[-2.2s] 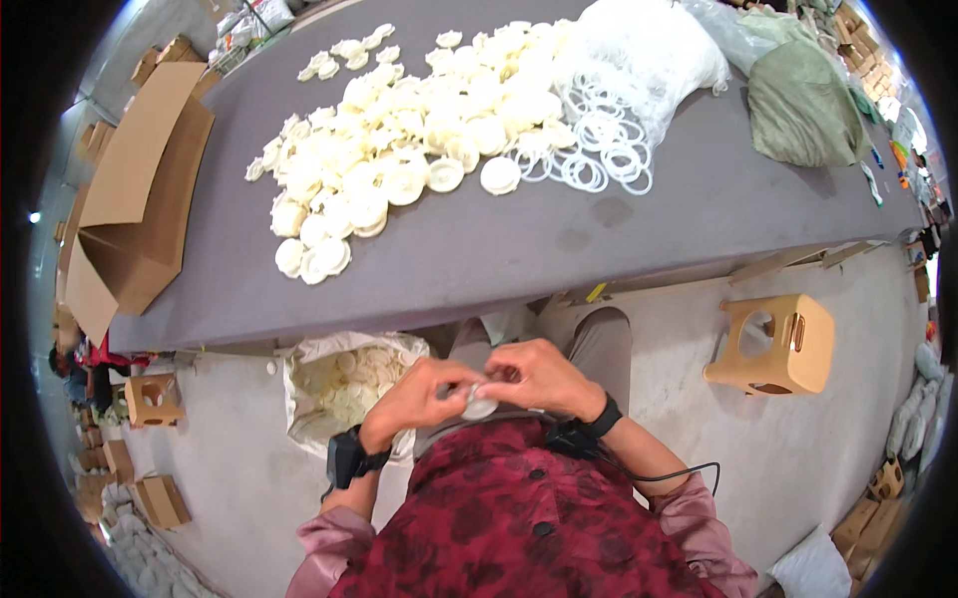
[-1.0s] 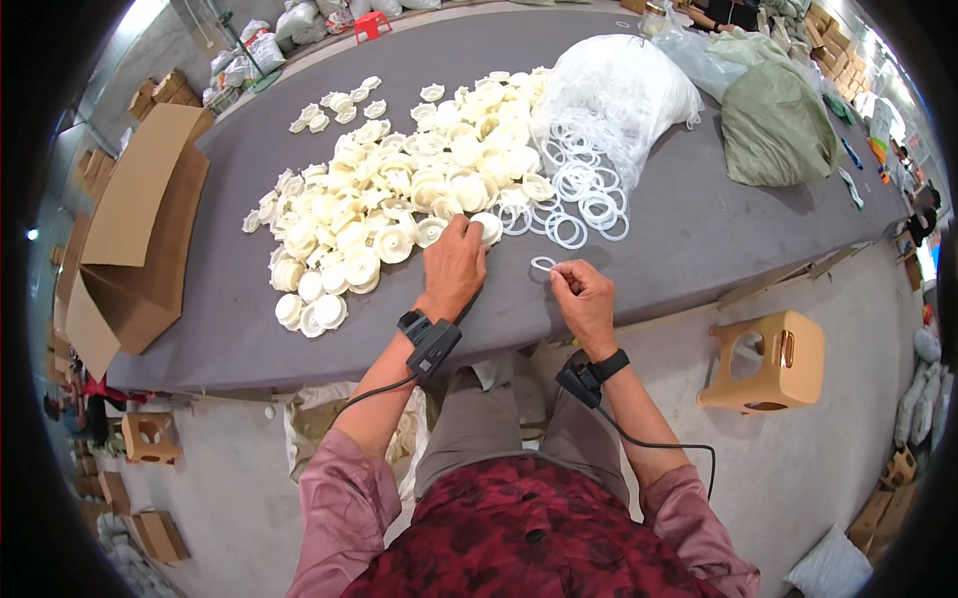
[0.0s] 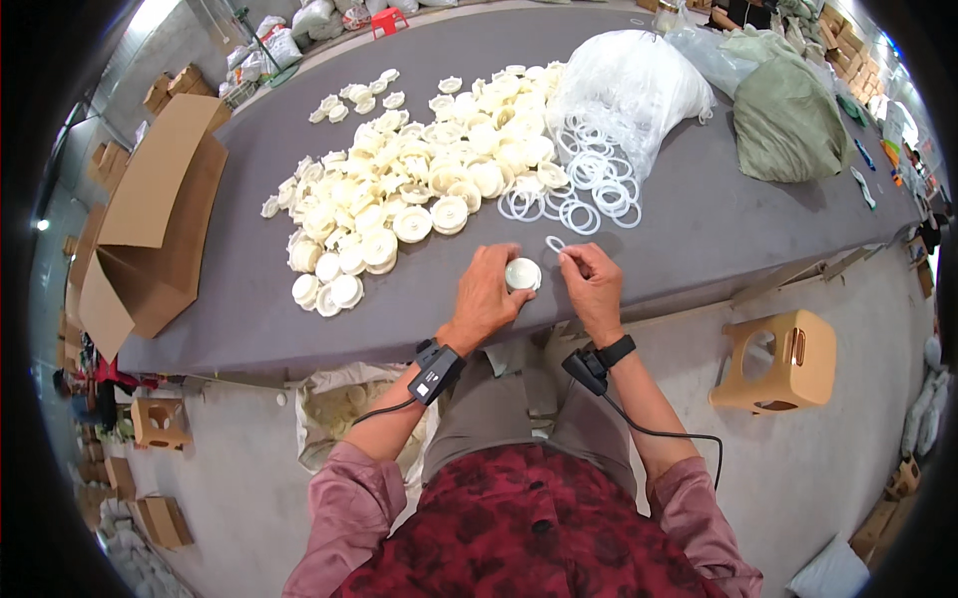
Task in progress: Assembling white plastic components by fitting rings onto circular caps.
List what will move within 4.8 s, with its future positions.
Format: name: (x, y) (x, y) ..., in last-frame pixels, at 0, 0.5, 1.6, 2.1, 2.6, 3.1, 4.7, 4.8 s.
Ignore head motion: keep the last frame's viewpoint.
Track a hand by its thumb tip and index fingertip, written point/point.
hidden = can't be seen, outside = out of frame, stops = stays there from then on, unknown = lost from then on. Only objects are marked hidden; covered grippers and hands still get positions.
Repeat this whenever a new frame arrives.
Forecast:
white plastic cap: (522, 275) (521, 279) (526, 282) (533, 279) (521, 299) (520, 323) (525, 344) (527, 343)
translucent white ring: (557, 245) (524, 274) hidden hidden hidden hidden hidden hidden
left hand: (530, 293)/(519, 253) (525, 298)/(516, 260) (514, 311)/(508, 272) (515, 309)/(511, 275) (507, 316)/(501, 288) (494, 329)/(497, 310) (506, 350)/(516, 327) (507, 359)/(512, 333)
right hand: (565, 257)/(566, 257) (533, 293)/(532, 288) (543, 314)/(532, 291) (532, 303)/(543, 271) (540, 314)/(535, 278) (538, 335)/(530, 314) (549, 340)/(539, 335) (556, 339)/(547, 332)

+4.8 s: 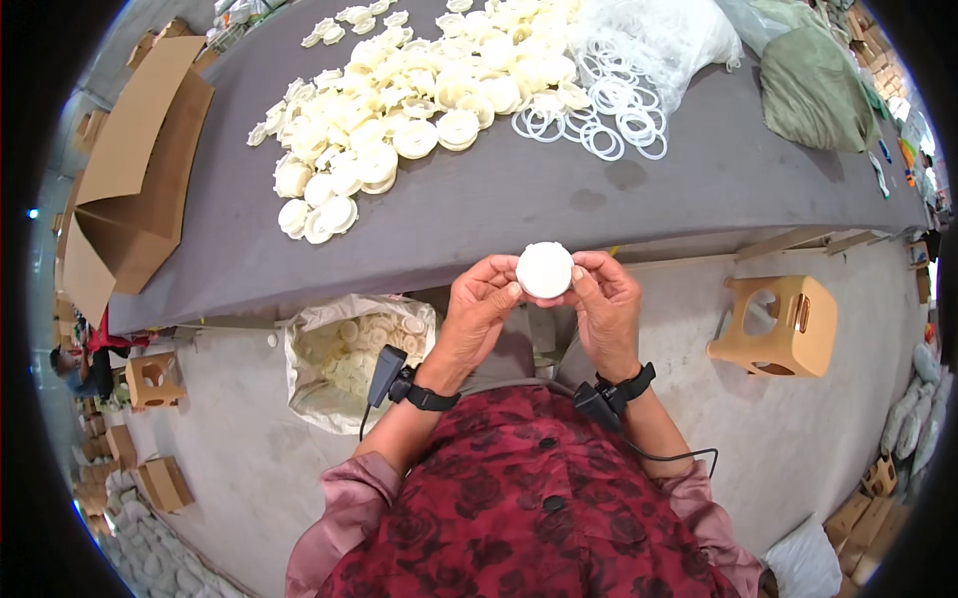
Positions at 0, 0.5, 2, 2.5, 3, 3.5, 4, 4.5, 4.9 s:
white plastic cap: (545, 271) (538, 271) (480, 332) hidden hidden hidden hidden hidden hidden
white plastic cap: (457, 129) (457, 129) (457, 129) (457, 129) (457, 129) (461, 128) (524, 219) (517, 239) (519, 259)
translucent white ring: hidden hidden hidden hidden (546, 185) (554, 180) (532, 220) (518, 240) (520, 260)
left hand: (521, 288)/(526, 259) (526, 295)/(524, 247) (475, 321)/(479, 307) (375, 344)/(372, 329) (453, 224)/(449, 204) (462, 142)/(457, 141) (515, 233)/(517, 224) (499, 249)/(508, 239) (495, 261)/(507, 254)
right hand: (577, 267)/(566, 259) (568, 275)/(565, 258) (499, 335)/(492, 312) (550, 156)/(553, 145) (552, 199)/(556, 198) (551, 200)/(557, 199) (536, 247)/(539, 242) (546, 255)/(549, 252) (547, 254)/(547, 246)

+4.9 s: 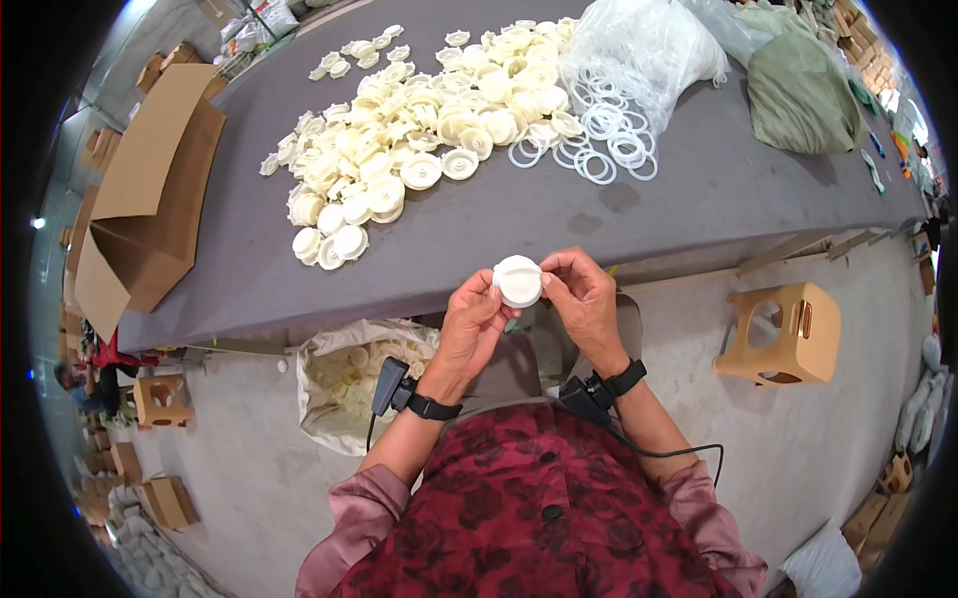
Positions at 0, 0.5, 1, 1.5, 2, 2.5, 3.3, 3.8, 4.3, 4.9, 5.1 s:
white plastic cap: (518, 281) (518, 295) (525, 310) (513, 305) (519, 305) (520, 383) (533, 349) (533, 346) (533, 369) (531, 394) (533, 397)
left hand: (496, 284)/(507, 278) (495, 300)/(504, 293) (514, 315)/(516, 311) (494, 305)/(500, 303) (498, 309)/(505, 286) (501, 379)/(510, 364) (531, 380)/(526, 344) (527, 371)/(515, 321) (508, 383)/(520, 339) (510, 396)/(523, 356) (512, 398)/(524, 360)
right hand: (544, 276)/(545, 268) (544, 289)/(532, 274) (543, 294)/(540, 290) (532, 307)/(526, 297) (541, 304)/(533, 283) (549, 378)/(540, 369) (559, 353)/(547, 346) (553, 365)/(546, 359) (562, 369)/(550, 353) (556, 385)/(541, 376) (554, 389)/(542, 376)

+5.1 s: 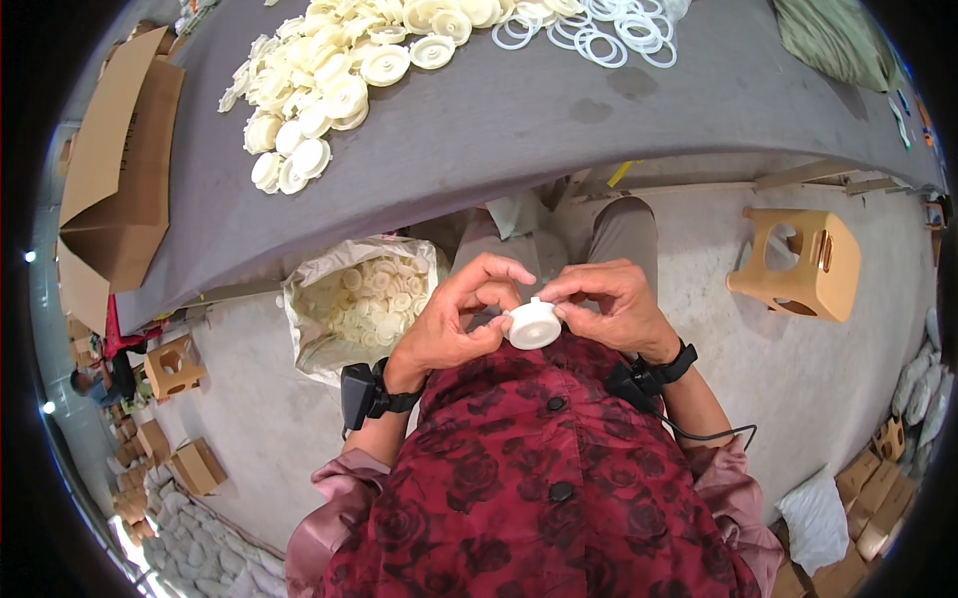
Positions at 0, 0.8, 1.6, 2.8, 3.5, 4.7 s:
white plastic cap: (310, 158) (310, 158) (427, 149) (473, 151) (495, 211) (536, 192)
translucent white ring: hidden hidden hidden (506, 150) (501, 206) hidden
left hand: (509, 323)/(521, 276) (358, 268)/(340, 242) (450, 173)/(414, 135) (468, 161)/(470, 130) (483, 205)/(493, 173) (506, 187)/(507, 161)
right hand: (560, 312)/(544, 297) (558, 134)/(552, 123) (539, 89)/(536, 76) (530, 120)/(528, 132) (520, 177)/(522, 179) (561, 206)/(540, 168)

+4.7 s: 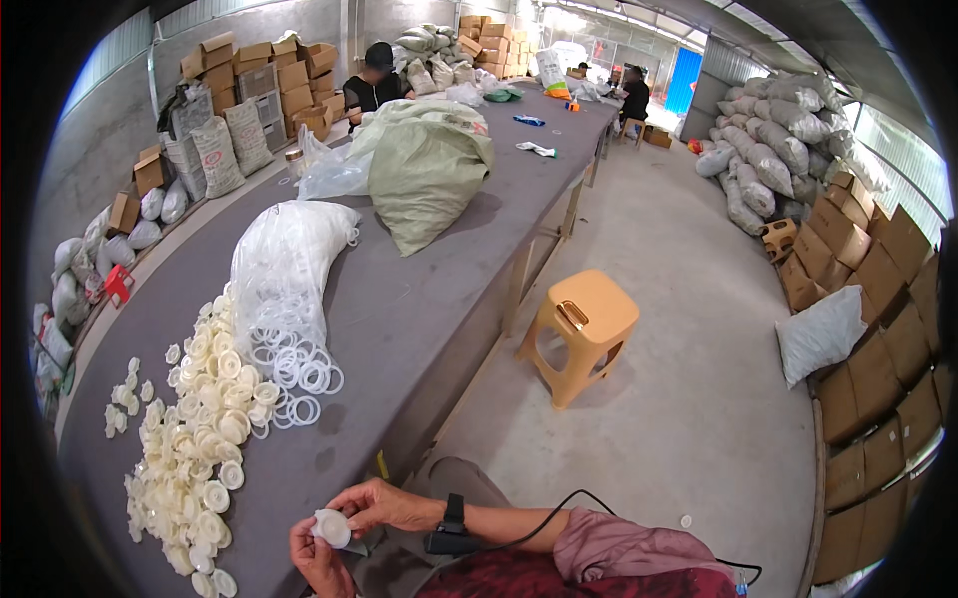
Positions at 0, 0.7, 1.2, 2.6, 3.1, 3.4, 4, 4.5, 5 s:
white plastic cap: (332, 528) (333, 513) (337, 515) (335, 517) (332, 518) (336, 519) (339, 524) (357, 541) (372, 554)
left hand: (319, 535)/(311, 519) (326, 528)/(310, 500) (352, 531)/(316, 500) (353, 530)/(314, 508) (345, 533)/(319, 506) (343, 537)/(317, 509) (340, 541)/(318, 520) (342, 551)/(332, 539) (361, 561)/(361, 552)
right hand: (351, 524)/(327, 511) (350, 519)/(332, 508) (356, 520)/(335, 500) (353, 523)/(342, 508) (350, 516)/(336, 506) (353, 515)/(342, 508) (358, 520)/(343, 512) (378, 531)/(356, 525) (379, 542)/(360, 544)

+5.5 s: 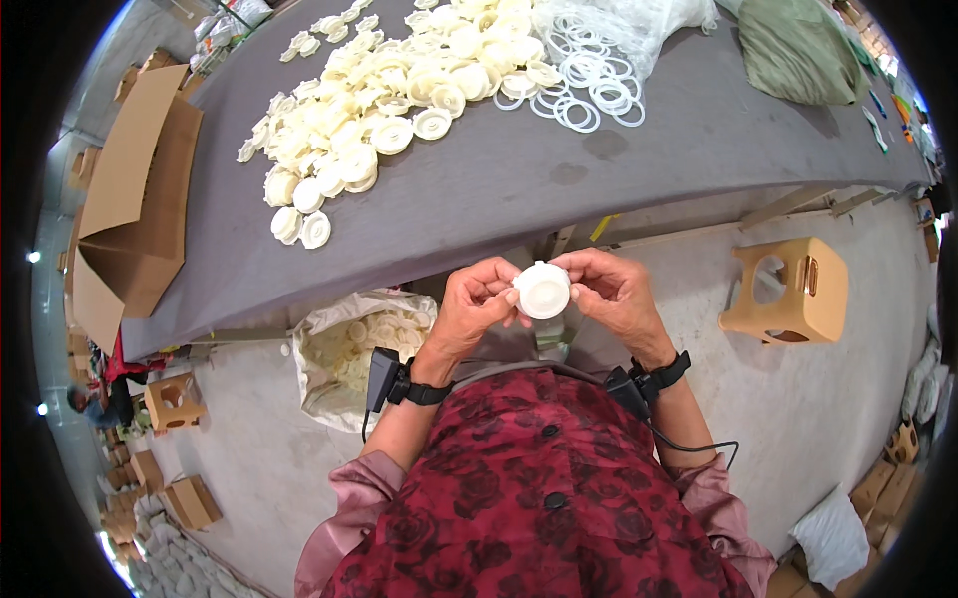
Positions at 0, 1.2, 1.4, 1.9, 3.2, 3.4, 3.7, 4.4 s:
white plastic cap: (542, 290) (463, 325) (363, 346) hidden hidden hidden hidden hidden
white plastic cap: (356, 163) (356, 163) (356, 163) (356, 163) hidden hidden (459, 201) (463, 233)
translucent white ring: hidden hidden hidden (568, 150) (556, 171) (551, 171) (558, 169) (547, 194)
left hand: (520, 293)/(524, 289) (447, 311)/(452, 316) (360, 343)/(357, 339) (416, 269)/(417, 258) (412, 178)/(408, 165) (473, 211)/(475, 180) (477, 226)/(463, 173) (470, 234)/(455, 216)
right hand: (571, 290)/(553, 266) (495, 338)/(467, 300) (524, 214)/(519, 188) (577, 149)/(578, 149) (572, 166)/(572, 166) (569, 164)/(572, 170) (573, 162)/(575, 167) (573, 206)/(571, 198)

